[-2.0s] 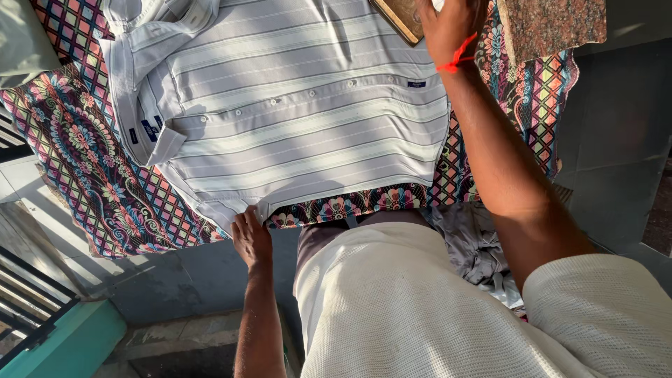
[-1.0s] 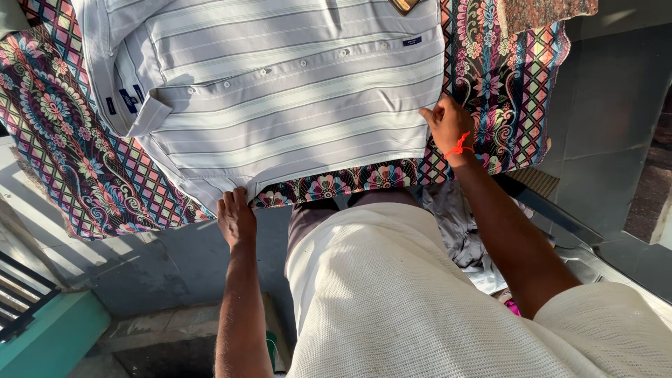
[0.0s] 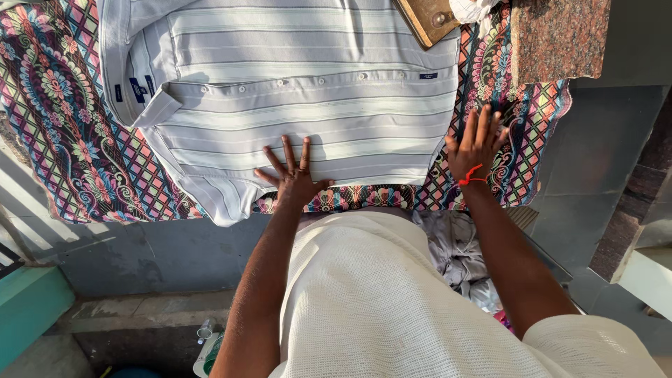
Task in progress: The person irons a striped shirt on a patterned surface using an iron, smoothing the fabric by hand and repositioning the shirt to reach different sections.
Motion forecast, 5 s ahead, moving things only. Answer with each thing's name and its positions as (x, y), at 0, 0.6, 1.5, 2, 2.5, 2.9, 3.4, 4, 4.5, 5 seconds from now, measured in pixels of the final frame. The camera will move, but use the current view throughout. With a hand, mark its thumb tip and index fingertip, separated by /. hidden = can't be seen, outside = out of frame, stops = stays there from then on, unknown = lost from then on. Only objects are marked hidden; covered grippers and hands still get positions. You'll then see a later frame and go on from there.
grey and white striped shirt: (294, 80) (294, 80) (294, 80) (294, 80) (294, 80) (294, 80) (294, 80) (291, 65) (300, 65) (304, 69)
brass iron with black handle: (433, 17) outside (329, 151) (408, 161) (378, 137) (361, 139) (310, 126) (329, 138) (244, 114) (275, 120)
left hand: (336, 189)/(307, 142) (332, 191)/(313, 138) (275, 177)/(249, 156) (276, 181)/(248, 160) (283, 181)/(285, 148) (255, 152)/(237, 120) (221, 129)/(197, 97) (164, 88)/(159, 83) (165, 87)/(164, 86) (167, 87)/(167, 86)
right hand: (441, 135)/(466, 107) outside (319, 174)/(336, 167) (402, 181)/(425, 192) (371, 145)/(383, 156) (353, 143)/(373, 141) (302, 136)/(315, 128) (324, 156)/(335, 145) (237, 139)/(248, 128) (275, 146)/(277, 131)

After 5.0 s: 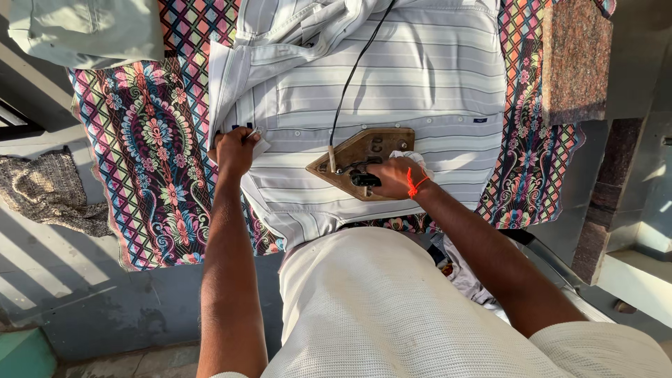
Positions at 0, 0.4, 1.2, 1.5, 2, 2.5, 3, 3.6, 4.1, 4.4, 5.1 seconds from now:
grey and white striped shirt: (368, 113) (367, 115) (368, 106) (379, 98) (377, 98) (365, 116) (339, 112) (338, 106) (339, 113) (342, 123) (349, 113)
brass iron with black handle: (365, 164) (424, 165) (429, 162) (375, 167) (336, 169) (324, 186) (445, 187) (484, 169) (547, 115) (572, 86) (564, 90)
left hand: (258, 135)/(254, 134) (261, 135)/(256, 132) (257, 139)/(248, 136) (264, 142)/(256, 136) (271, 209)/(265, 217) (270, 215)/(267, 223) (257, 205)/(253, 216) (271, 200)/(249, 207) (271, 208)/(255, 217) (260, 207)/(257, 220) (264, 214)/(261, 221)
right hand: (374, 189)/(372, 174) (434, 188)/(432, 171) (437, 178)/(438, 164) (379, 186)/(384, 174) (333, 188)/(341, 177) (324, 213)/(329, 195) (440, 201)/(446, 191) (493, 175)/(498, 176) (569, 107)/(568, 109) (594, 74)/(593, 79) (462, 197)/(465, 208)

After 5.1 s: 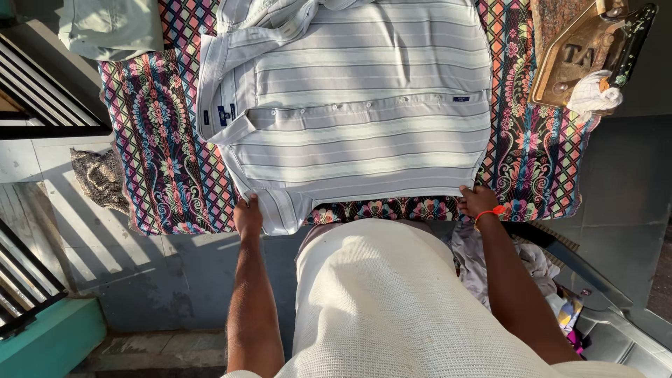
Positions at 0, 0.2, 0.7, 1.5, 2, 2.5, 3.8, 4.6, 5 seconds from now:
grey and white striped shirt: (346, 103) (349, 100) (348, 106) (343, 114) (347, 101) (347, 100) (361, 93) (351, 108) (348, 107)
left hand: (253, 194)/(253, 202) (255, 200)/(252, 209) (223, 173)/(215, 177) (241, 187)/(234, 192) (248, 79)/(244, 67) (233, 53)/(221, 61) (197, 103)/(195, 94) (232, 122)/(221, 124) (245, 140)/(237, 133)
right hand: (460, 184)/(464, 196) (462, 188)/(467, 199) (452, 188)/(460, 198) (454, 196)/(467, 207) (448, 21)/outside outside (513, 32)/(511, 23) (461, 92)/(469, 75) (292, 139)/(287, 124)

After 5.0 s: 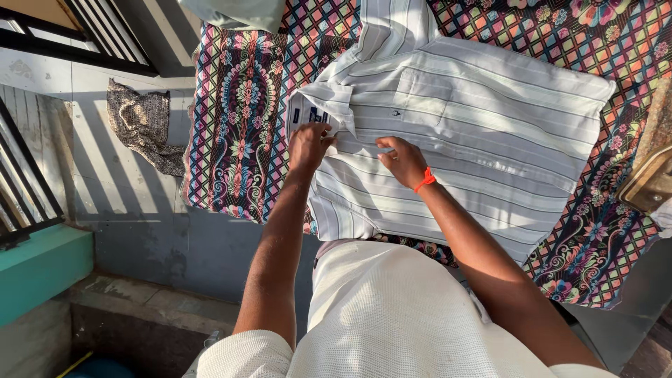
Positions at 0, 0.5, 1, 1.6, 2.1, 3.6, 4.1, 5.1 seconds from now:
grey and white striped shirt: (446, 145) (443, 134) (436, 133) (437, 135) (438, 137) (440, 125) (451, 141) (451, 141)
left hand: (334, 139)/(328, 130) (320, 103)/(312, 98) (322, 56)/(314, 61) (333, 58)/(323, 46) (302, 31)/(298, 49) (318, 81)/(306, 91) (420, 82)/(417, 49) (424, 70)/(420, 38)
right hand: (382, 155)/(381, 139) (350, 161)/(333, 146) (341, 161)/(330, 152) (339, 158)/(331, 155) (339, 158)/(333, 157) outside (513, 91)/(542, 71) (454, 135)/(470, 102)

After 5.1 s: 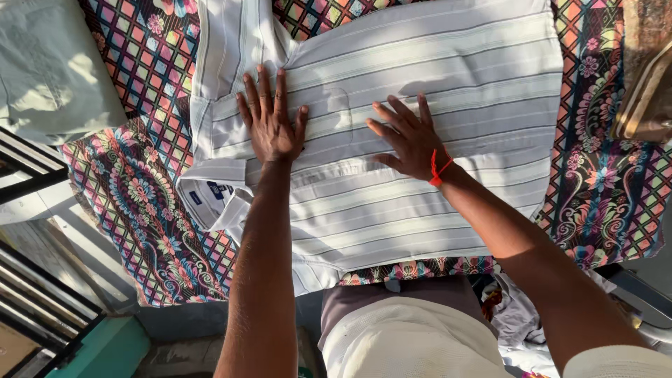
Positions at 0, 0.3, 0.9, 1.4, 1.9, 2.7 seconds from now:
grey and white striped shirt: (378, 158) (376, 151) (374, 166) (369, 171) stops
left hand: (305, 102)/(280, 68) (286, 161)/(283, 155) (258, 214)/(254, 211) (253, 215)/(255, 210) (300, 175)/(282, 150) (306, 169)/(278, 139)
right hand: (373, 158)/(372, 118) (490, 148)/(480, 137) (529, 146)/(524, 150) (520, 156)/(518, 163) (340, 192)/(338, 160) (479, 11)/outside

